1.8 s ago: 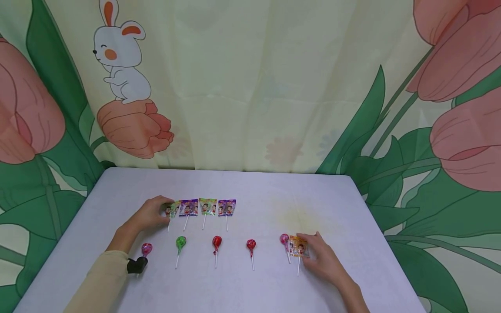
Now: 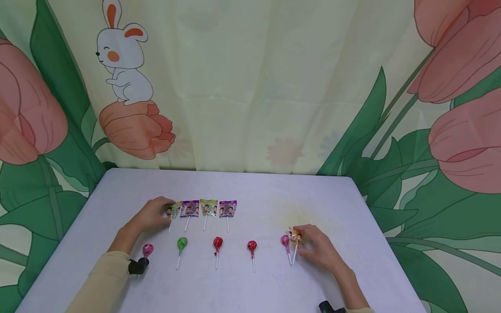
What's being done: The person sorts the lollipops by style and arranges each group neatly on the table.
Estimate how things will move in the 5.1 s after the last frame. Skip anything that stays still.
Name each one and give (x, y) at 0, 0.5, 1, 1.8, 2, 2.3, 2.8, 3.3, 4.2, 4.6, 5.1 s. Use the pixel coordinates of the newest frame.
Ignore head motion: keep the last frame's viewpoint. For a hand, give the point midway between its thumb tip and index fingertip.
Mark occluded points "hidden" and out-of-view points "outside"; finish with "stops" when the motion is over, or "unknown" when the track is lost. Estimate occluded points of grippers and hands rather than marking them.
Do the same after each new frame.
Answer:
flat lollipop in orange wrapper: (295, 237) (290, 232) (283, 228) (267, 220) (263, 216) (256, 213) (249, 211) stops
left hand: (174, 214) (174, 214) (175, 213) (174, 213) (174, 214) (174, 213) (175, 214) (175, 213) (176, 212) (174, 220) (161, 233)
right hand: (298, 240) (293, 234) (284, 229) (269, 221) (265, 218) (257, 215) (253, 213) (250, 211) (247, 221) (238, 227) (219, 238)

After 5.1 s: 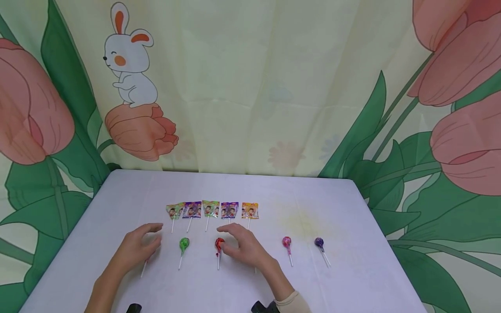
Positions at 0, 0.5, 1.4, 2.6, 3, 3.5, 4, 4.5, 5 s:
round pink lollipop: (151, 250) (151, 250) (151, 248) (171, 240) stops
left hand: (163, 233) (156, 245) (155, 250) (175, 241) stops
right hand: (221, 239) (200, 245) (182, 245) (184, 244) (183, 240) (187, 239) (204, 240) (216, 243) (218, 244)

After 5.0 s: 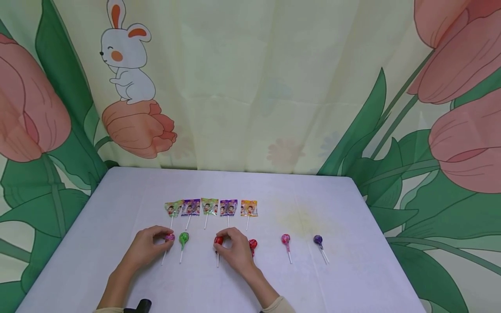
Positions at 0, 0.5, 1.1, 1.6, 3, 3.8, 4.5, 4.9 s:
round red lollipop: (218, 241) (219, 241) (212, 239) (201, 235) stops
right hand: (217, 242) (217, 242) (211, 240) (199, 236) (203, 239) (216, 245) (232, 249) (242, 245)

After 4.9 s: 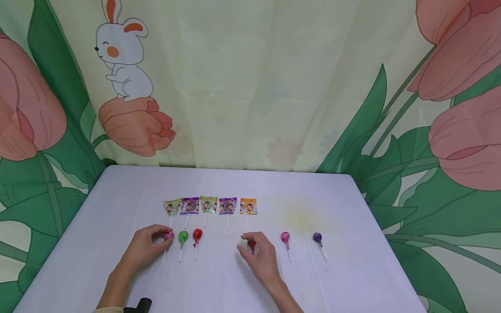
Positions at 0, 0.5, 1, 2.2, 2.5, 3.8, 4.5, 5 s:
round red lollipop: (251, 243) (252, 242) (252, 242) (239, 238) (231, 238) (211, 233) stops
right hand: (242, 244) (250, 243) (251, 244) (237, 240) (230, 240) (210, 233) (210, 234) (219, 237)

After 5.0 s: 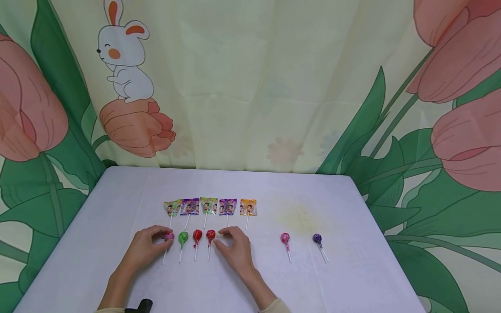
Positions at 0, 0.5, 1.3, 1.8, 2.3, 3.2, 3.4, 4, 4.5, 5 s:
right hand: (219, 238) (225, 242) (240, 243) (251, 243) (264, 239) (285, 236) (285, 237) (285, 237) (284, 237) (278, 236)

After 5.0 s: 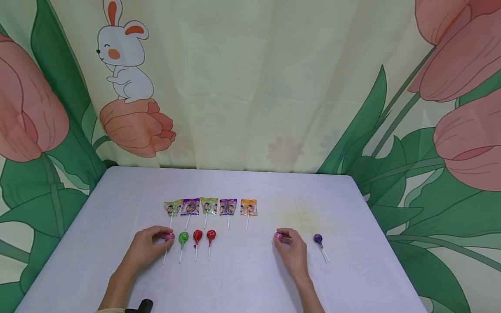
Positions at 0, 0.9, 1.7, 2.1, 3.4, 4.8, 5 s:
round pink lollipop: (278, 237) (262, 235) (245, 235) (238, 236) (226, 234) stops
right hand: (279, 236) (262, 235) (244, 236) (238, 237) (225, 235) (246, 240) (249, 239)

